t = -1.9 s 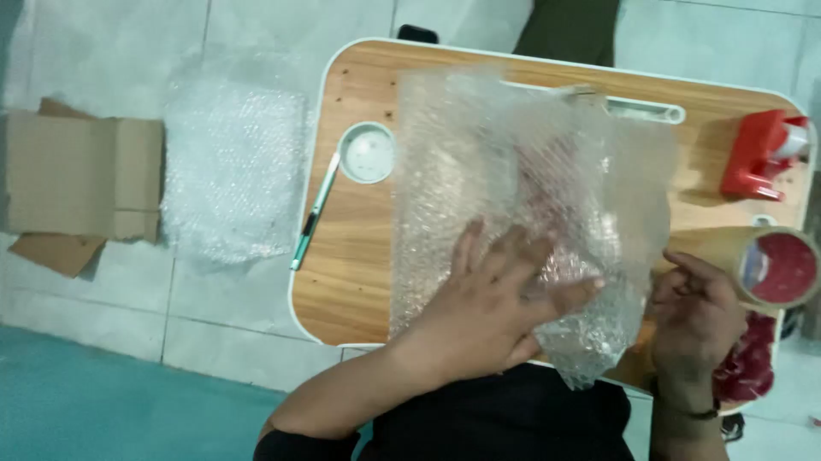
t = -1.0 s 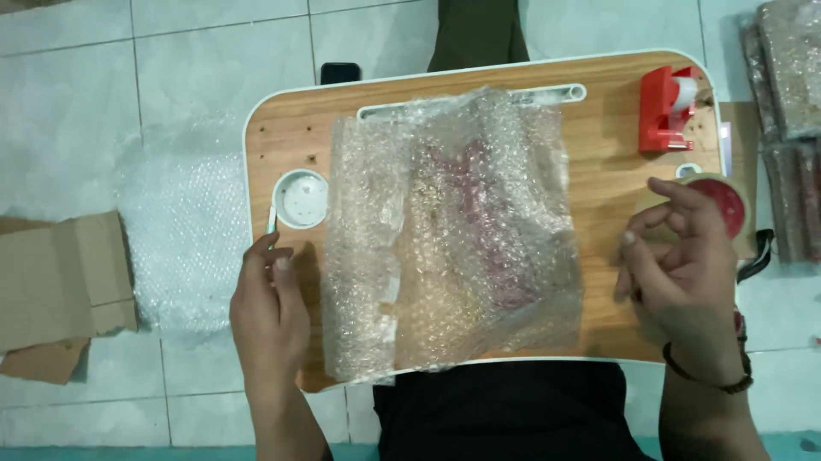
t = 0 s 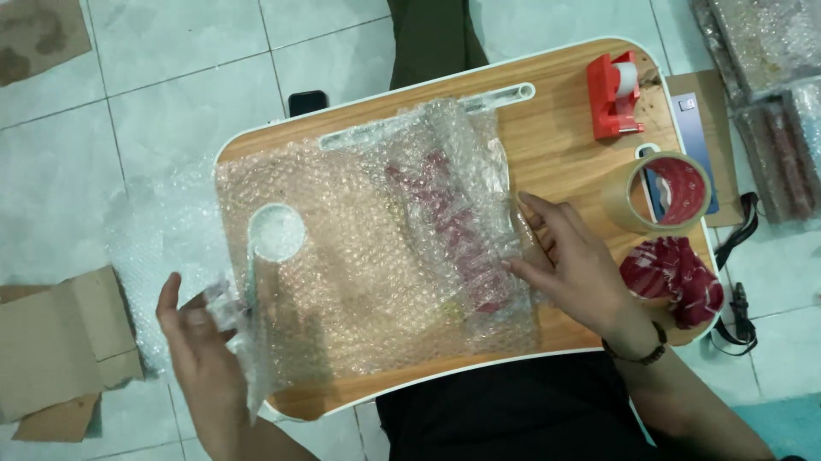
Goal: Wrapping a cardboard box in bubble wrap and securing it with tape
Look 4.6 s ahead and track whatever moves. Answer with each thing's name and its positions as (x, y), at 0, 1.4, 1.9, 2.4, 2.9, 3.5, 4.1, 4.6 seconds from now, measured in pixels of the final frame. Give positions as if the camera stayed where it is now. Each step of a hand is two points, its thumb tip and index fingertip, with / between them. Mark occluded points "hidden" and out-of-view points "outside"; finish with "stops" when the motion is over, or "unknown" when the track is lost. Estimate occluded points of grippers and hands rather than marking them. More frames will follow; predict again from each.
clear bubble wrap sheet: (378, 250) (431, 243) (445, 233) (445, 233) (448, 179) (467, 236) (407, 260) (356, 232)
brown cardboard package with red print: (455, 228) (762, 184) (447, 340) (363, 248) (416, 286) (393, 285) (466, 223) (464, 234)
left hand: (188, 306)/(172, 276) (270, 297)/(225, 254) (339, 316)/(355, 280) (314, 338)/(285, 306) (360, 337)/(379, 315) (322, 231)/(319, 251) (392, 150)/(391, 131) (447, 231)/(392, 140)
right hand: (508, 263)/(524, 197) (683, 231)/(668, 194) (557, 289)/(512, 281) (605, 313)/(624, 296) (568, 283)/(609, 231) (566, 274)/(597, 207) (625, 283)/(556, 239) (626, 262)/(548, 228)

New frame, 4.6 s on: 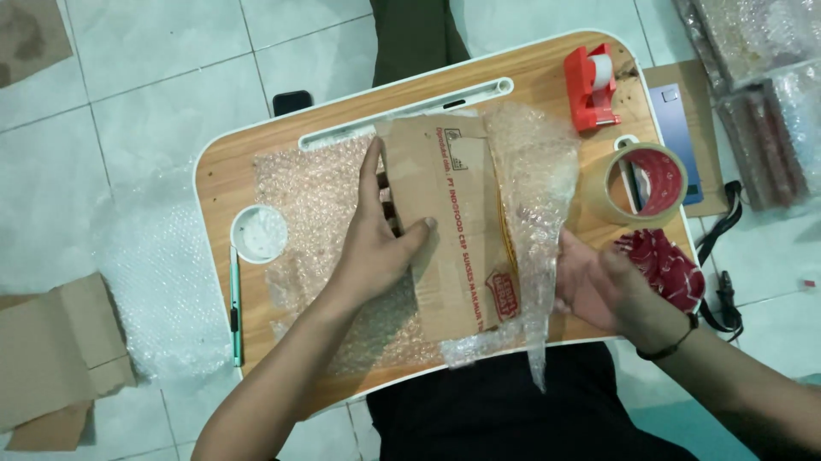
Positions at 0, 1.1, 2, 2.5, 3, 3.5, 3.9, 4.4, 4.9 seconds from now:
clear bubble wrap sheet: (340, 230) (365, 219) (343, 231) (375, 242) (372, 239) (368, 226) (362, 212) (362, 199) (368, 197)
brown cardboard package with red print: (449, 230) (455, 237) (437, 245) (475, 235) (465, 227) (465, 225) (452, 227) stops
left hand: (431, 227)/(373, 138) (453, 232)/(408, 163) (433, 237)/(369, 164) (473, 231)/(410, 164) (479, 238)/(398, 159) (447, 233)/(433, 184) (411, 253)/(419, 181) stops
right hand: (610, 254)/(535, 223) (543, 292)/(532, 254) (533, 223)/(530, 174) (545, 232)/(536, 181) (534, 235)/(533, 181) (538, 221)/(529, 175) (546, 218)/(543, 186) (539, 235)/(533, 217) (527, 235)/(521, 219)

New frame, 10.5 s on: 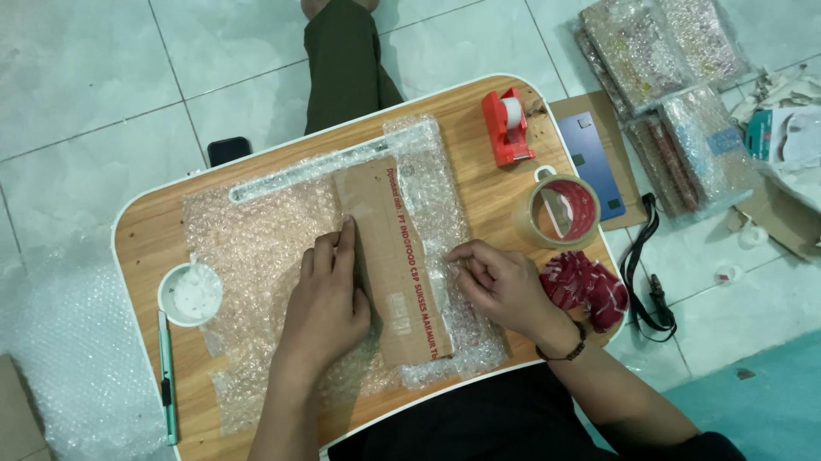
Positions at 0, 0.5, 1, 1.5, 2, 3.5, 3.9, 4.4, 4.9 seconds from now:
right hand: (457, 270)/(449, 257) (462, 274)/(461, 268) (460, 285)/(467, 279) (456, 277)/(464, 272) stops

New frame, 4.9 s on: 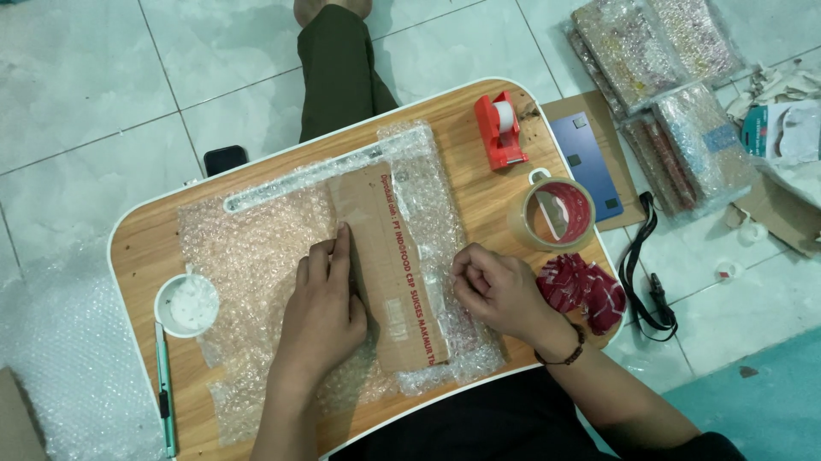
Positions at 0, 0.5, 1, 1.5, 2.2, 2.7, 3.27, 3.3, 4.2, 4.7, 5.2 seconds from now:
left hand: (350, 305)/(342, 229) (349, 306)/(343, 229) (360, 295)/(342, 228) (357, 297)/(344, 229) (358, 297)/(339, 226) (362, 299)/(339, 230) (366, 298)/(341, 234) (366, 299)/(341, 234) (360, 299)/(345, 245) stops

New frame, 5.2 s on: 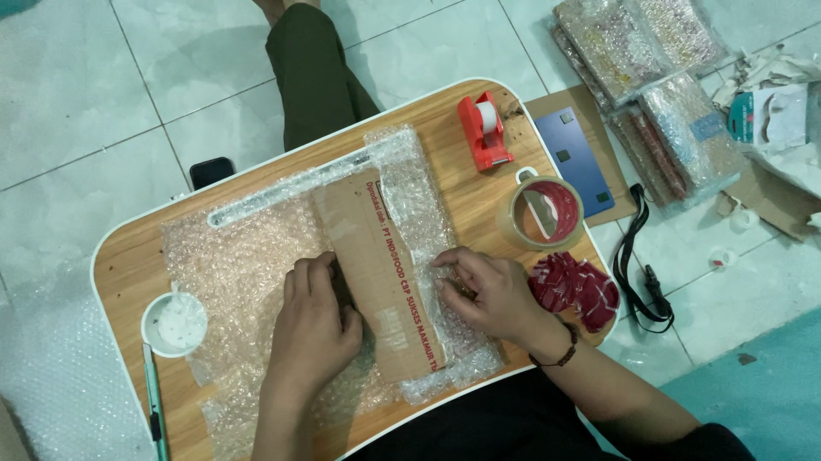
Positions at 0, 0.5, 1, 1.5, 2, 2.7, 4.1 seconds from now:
clear bubble wrap sheet: (283, 264) (286, 265) (285, 257) (292, 246) (293, 243) (293, 243) (277, 258)
left hand: (347, 310)/(334, 256) (351, 310)/(334, 258) (343, 307)/(329, 247) (371, 303)/(320, 251) stops
right hand: (439, 282)/(437, 266) (441, 284)/(437, 267) (445, 300)/(443, 285) (408, 330)/(396, 268) (456, 300)/(456, 265) (457, 293)/(452, 284) (436, 313)/(440, 282)

